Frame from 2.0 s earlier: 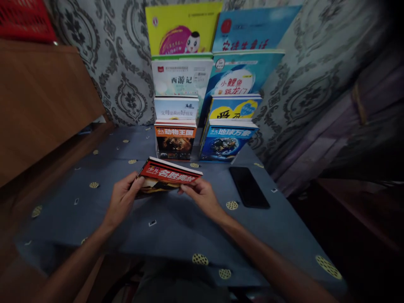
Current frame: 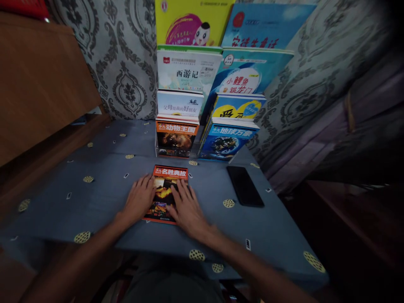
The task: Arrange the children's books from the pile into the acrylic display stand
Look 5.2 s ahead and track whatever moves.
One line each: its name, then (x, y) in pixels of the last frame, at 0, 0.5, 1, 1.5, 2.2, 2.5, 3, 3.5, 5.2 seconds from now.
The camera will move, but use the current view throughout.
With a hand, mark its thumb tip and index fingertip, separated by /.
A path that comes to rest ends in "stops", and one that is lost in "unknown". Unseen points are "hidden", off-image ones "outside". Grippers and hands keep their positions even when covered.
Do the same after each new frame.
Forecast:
red and black children's book (名胜典故): (166, 194) (166, 192) (171, 190) (175, 174) (172, 182) (172, 183) (176, 174) (176, 152) (176, 125)
left hand: (154, 187)/(156, 179) (153, 183)/(152, 172) (160, 182)/(160, 176) (160, 173)/(162, 165) (157, 183)/(159, 177) (158, 183)/(160, 177) (161, 180)/(159, 173) (164, 158)/(164, 149) unknown
right hand: (167, 204)/(170, 186) (166, 214)/(165, 194) (180, 193)/(186, 172) (195, 183)/(190, 175) (199, 192)/(192, 182) (199, 192)/(193, 180) (198, 179)/(190, 173) (193, 157)/(188, 153) (193, 137)/(189, 134)

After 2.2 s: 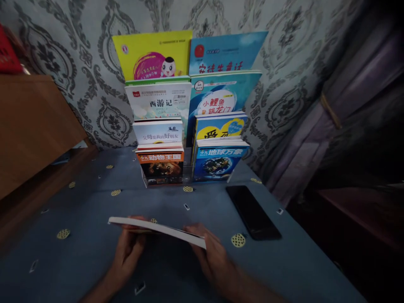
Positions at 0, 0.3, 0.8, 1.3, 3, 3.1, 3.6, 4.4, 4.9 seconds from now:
red and black children's book (名胜典故): (159, 231) (159, 233) (164, 217) (162, 185) (156, 158) stops
left hand: (142, 233)/(144, 223) (143, 233)/(145, 223) (147, 226)/(146, 215) (149, 195)/(149, 183) unknown
right hand: (194, 243)/(183, 230) (193, 242)/(183, 228) (190, 223)/(179, 215) (182, 190)/(175, 186) (177, 168)/(172, 165) (177, 169)/(171, 165) (177, 170)/(171, 166) (177, 165)/(173, 162) (177, 165)/(173, 164)

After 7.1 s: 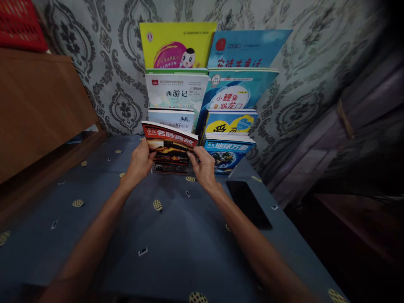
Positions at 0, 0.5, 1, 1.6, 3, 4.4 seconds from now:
right hand: (189, 152)/(185, 152) (190, 152)/(185, 151) (189, 156)/(186, 152) (189, 161)/(187, 157) (187, 163)/(186, 161) (188, 162)/(190, 151)

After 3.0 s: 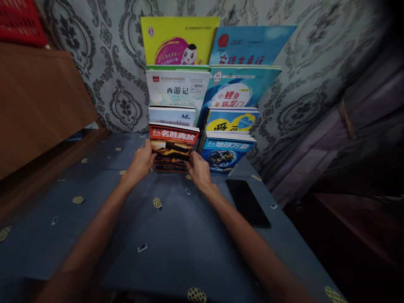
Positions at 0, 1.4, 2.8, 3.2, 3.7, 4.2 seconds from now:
left hand: (154, 154)/(155, 147) (153, 152)/(152, 147) (152, 150)/(155, 127) (153, 148)/(156, 131) (156, 148)/(150, 133) (155, 148)/(154, 140)
right hand: (187, 161)/(186, 159) (189, 160)/(190, 150) (188, 152)/(190, 130) (188, 153)/(188, 134) (187, 155)/(190, 141) (184, 158)/(185, 149)

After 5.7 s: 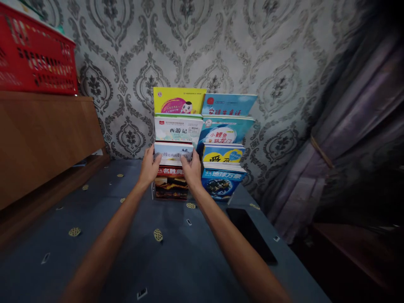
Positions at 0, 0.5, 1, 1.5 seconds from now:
left hand: (160, 155)/(160, 144) (160, 156)/(160, 144) (160, 147)/(157, 138) (161, 137)/(161, 127)
right hand: (182, 156)/(189, 143) (182, 158)/(188, 143) (184, 151)/(196, 136) (184, 140)/(199, 131)

